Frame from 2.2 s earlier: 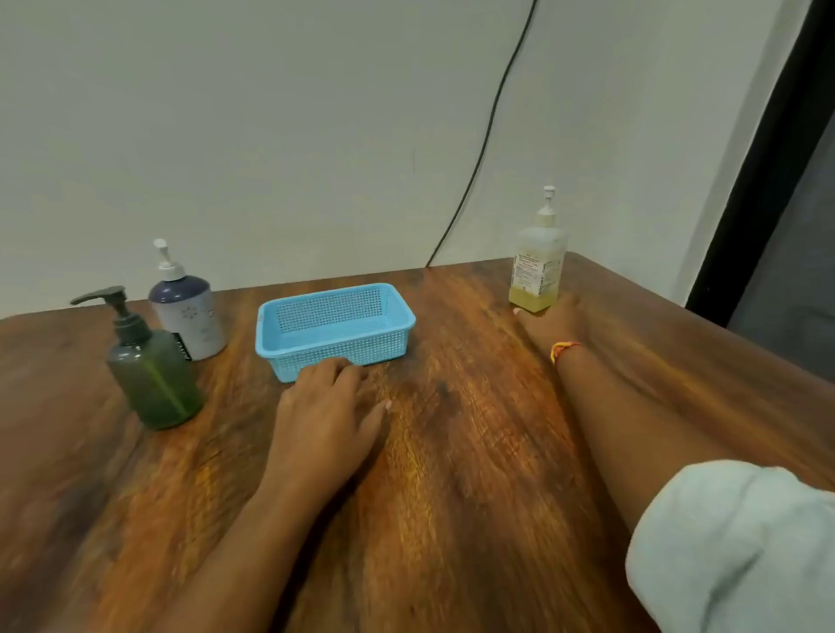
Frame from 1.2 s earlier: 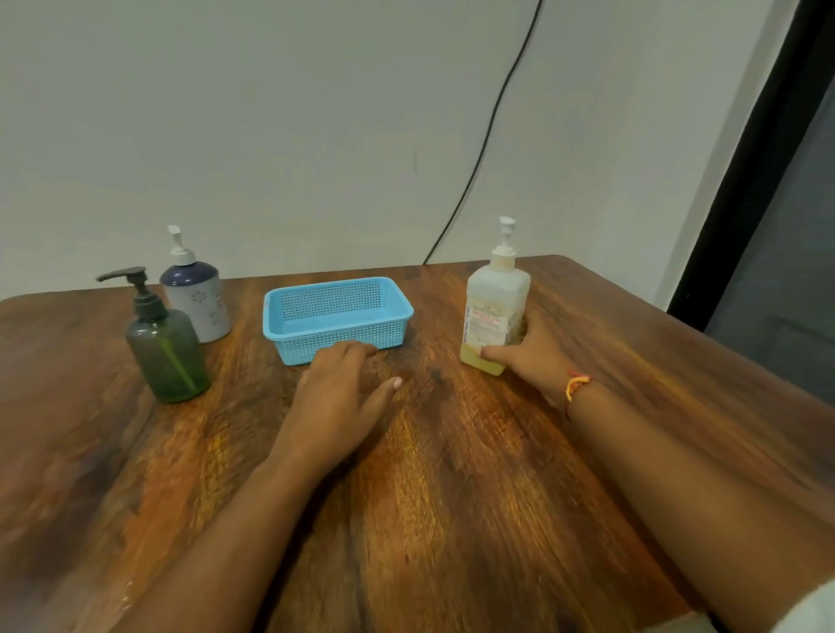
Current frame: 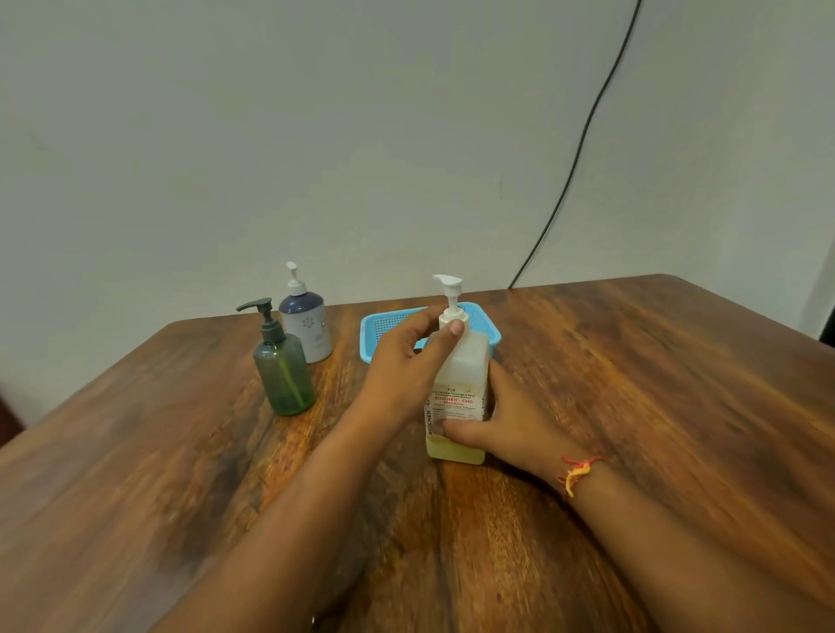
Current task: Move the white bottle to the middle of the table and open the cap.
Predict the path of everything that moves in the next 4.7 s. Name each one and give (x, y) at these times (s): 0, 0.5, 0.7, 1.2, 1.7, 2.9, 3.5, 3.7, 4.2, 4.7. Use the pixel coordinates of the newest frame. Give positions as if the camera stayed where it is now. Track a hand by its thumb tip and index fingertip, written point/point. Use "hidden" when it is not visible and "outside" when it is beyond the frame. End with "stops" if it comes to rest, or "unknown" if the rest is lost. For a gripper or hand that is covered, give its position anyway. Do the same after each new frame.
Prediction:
white translucent rectangular bottle: (459, 395) (463, 396) (462, 396) (461, 396) (463, 396) (465, 394) (478, 383) (490, 376) (502, 371) (510, 363)
white pump head with clear tube: (453, 313) (452, 316) (456, 316) (457, 315) (461, 315) (458, 305) (447, 244) (429, 242) (362, 224) (469, 355)
left hand: (458, 317)/(466, 309) (484, 320)/(459, 312) (476, 323)/(467, 317) (467, 327)/(447, 315) (465, 326)/(463, 317) (468, 321)/(454, 308) (442, 257)/(440, 255) (426, 248)/(422, 248) (358, 224)/(361, 227) (465, 354)/(449, 365)
right hand: (433, 428)/(452, 363) (434, 428)/(456, 362) (435, 426)/(456, 361) (437, 425)/(455, 363) (439, 427)/(456, 362) (442, 424)/(460, 356) (462, 409)/(485, 333) (475, 396)/(496, 331) (490, 389)/(504, 337) (494, 378)/(528, 320)

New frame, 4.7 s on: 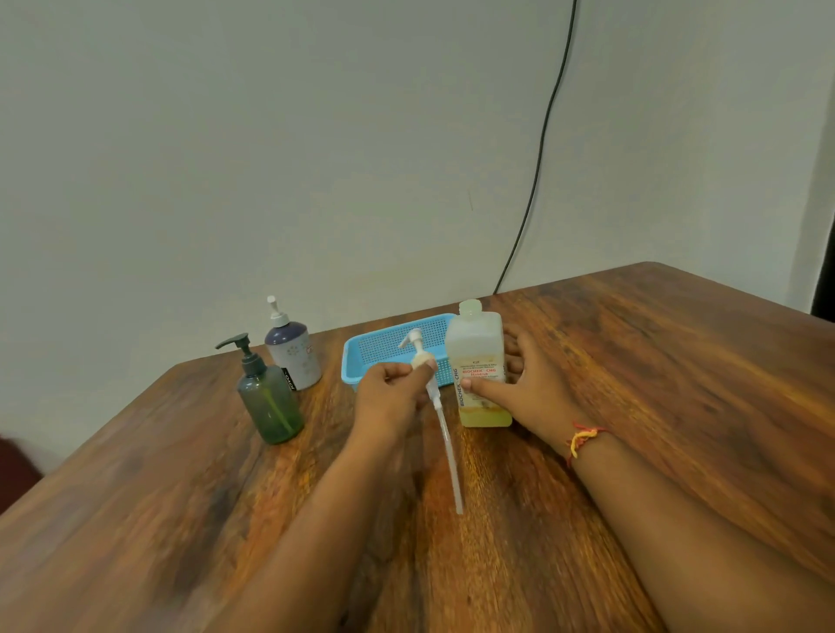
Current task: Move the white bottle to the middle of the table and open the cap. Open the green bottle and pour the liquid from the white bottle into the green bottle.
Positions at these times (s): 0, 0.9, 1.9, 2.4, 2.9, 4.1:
white pump head with clear tube: (425, 365) (444, 413) (438, 505) stops
green translucent bottle: (270, 405) (270, 405) (288, 419) (337, 434) stops
dark green pump head with yellow tube: (252, 363) (252, 363) (297, 358) (353, 370) stops
left hand: (431, 365)/(420, 377) (449, 404)/(435, 408) (325, 401)/(289, 373) (366, 398)/(357, 361) (360, 381)/(368, 361) (366, 384)/(357, 369)
right hand: (461, 385)/(492, 325) (472, 351)/(507, 320) (357, 433)/(368, 387) (370, 442)/(371, 367) (369, 448)/(371, 375) (362, 452)/(374, 379)

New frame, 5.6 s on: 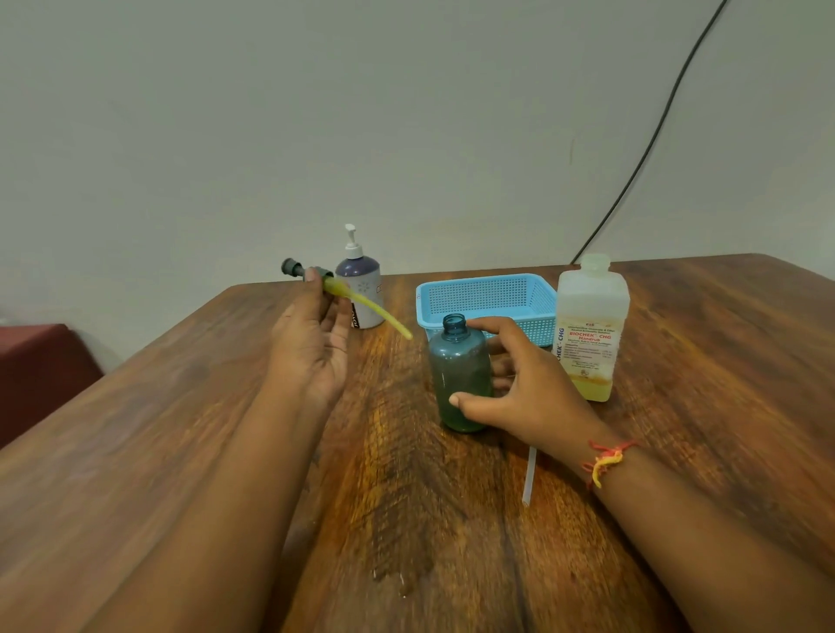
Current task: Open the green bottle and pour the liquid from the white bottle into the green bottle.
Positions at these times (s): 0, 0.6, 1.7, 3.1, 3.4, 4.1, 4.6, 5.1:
white translucent rectangular bottle: (588, 333) (588, 333) (588, 333) (546, 310) (536, 312) (543, 306) stops
dark green pump head with yellow tube: (320, 278) (388, 367) (349, 389) stops
left hand: (323, 275)/(333, 282) (395, 377)/(384, 356) (464, 358)/(439, 311) (469, 354)/(438, 309) (469, 353)/(441, 307) (465, 355)/(443, 306) (463, 354)/(443, 310) (458, 356)/(442, 312)
right hand: (453, 399)/(468, 319) (458, 388)/(480, 311) (505, 324)/(524, 293) (527, 341)/(558, 277) (533, 346)/(547, 276) (552, 339)/(543, 269) stops

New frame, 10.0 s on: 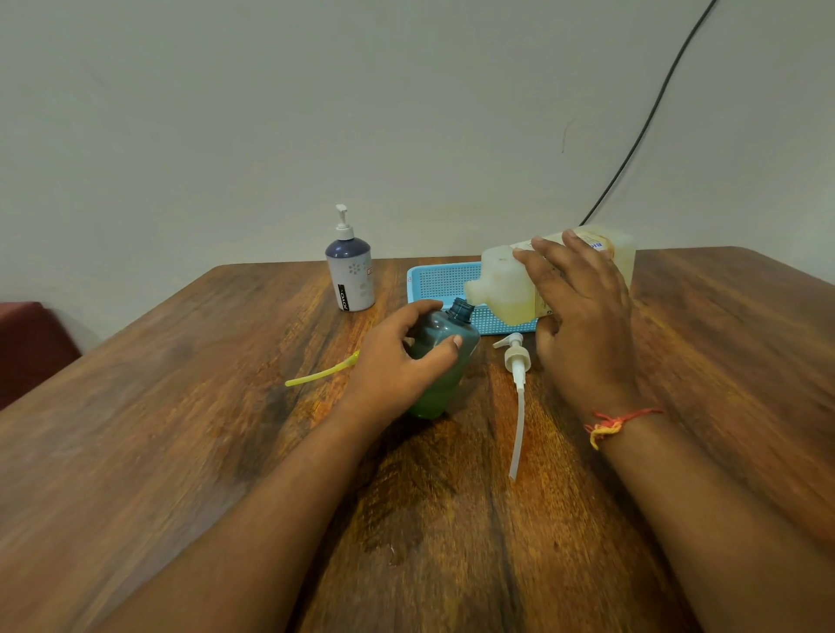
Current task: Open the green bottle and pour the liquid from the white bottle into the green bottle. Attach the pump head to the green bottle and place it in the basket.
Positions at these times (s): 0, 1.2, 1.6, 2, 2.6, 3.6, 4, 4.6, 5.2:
white translucent rectangular bottle: (538, 278) (532, 294) (564, 311) stops
green translucent bottle: (442, 360) (457, 351) (458, 347) (459, 349) (458, 349) (458, 350) (453, 352) (451, 357) (446, 359)
dark green pump head with yellow tube: (344, 364) (344, 364) (344, 364) (344, 364) (392, 341) (327, 241) (356, 235) (434, 289) (433, 293)
left hand: (451, 338)/(438, 297) (462, 331)/(438, 288) (460, 335)/(438, 293) (462, 335)/(436, 293) (385, 316)/(376, 300) (351, 251)/(352, 248) (382, 258)/(379, 241) (451, 305)/(435, 270) (447, 303)/(424, 261)
right hand: (556, 311)/(534, 243) (522, 327)/(539, 256) (536, 313)/(598, 276) (537, 321)/(603, 267) (500, 294)/(522, 277) (444, 363)/(471, 294) (443, 366)/(466, 292) (441, 371)/(461, 295) (435, 376)/(450, 296)

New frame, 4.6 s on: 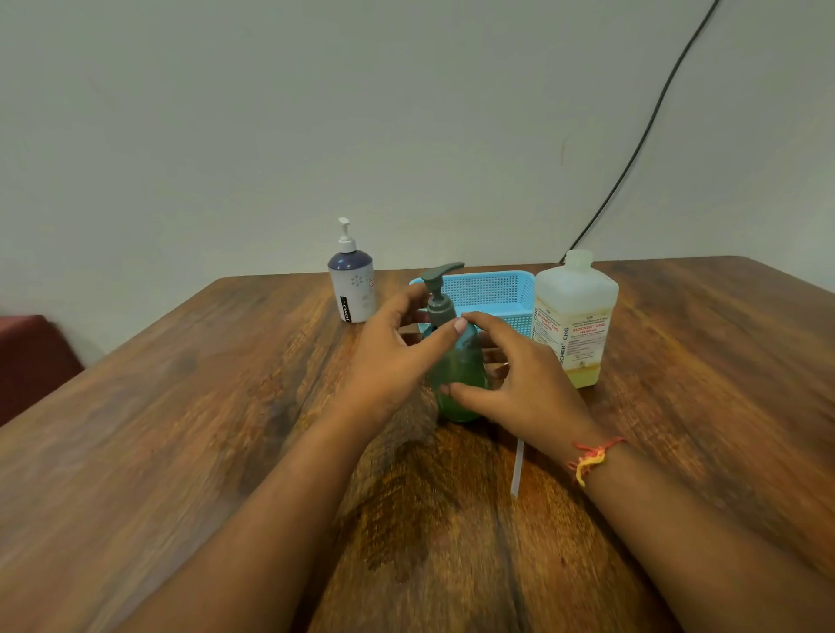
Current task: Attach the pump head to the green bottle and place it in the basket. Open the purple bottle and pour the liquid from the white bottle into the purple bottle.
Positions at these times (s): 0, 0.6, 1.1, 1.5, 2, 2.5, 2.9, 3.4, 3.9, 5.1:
green translucent bottle: (455, 371) (450, 373) (451, 375) (451, 378) (451, 377) (451, 377) (455, 376) (453, 352) (458, 263) (450, 289)
dark green pump head with yellow tube: (440, 307) (438, 311) (439, 310) (440, 314) (441, 315) (442, 314) (450, 312) (430, 281) (445, 206) (449, 253)
left hand: (454, 319)/(438, 284) (451, 316)/(427, 275) (448, 317)/(415, 272) (459, 325)/(423, 279) (458, 325)/(408, 275) (456, 325)/(420, 286) (456, 324)/(441, 293) (432, 281)/(407, 262) (452, 214)/(421, 200) (377, 289)/(347, 290)
right hand: (445, 385)/(464, 308) (439, 390)/(454, 310) (439, 390)/(457, 307) (439, 392)/(454, 311) (442, 390)/(457, 310) (440, 390)/(456, 312) (445, 385)/(464, 309) (475, 342)/(485, 302) (488, 339)/(475, 324) (475, 349)/(460, 333)

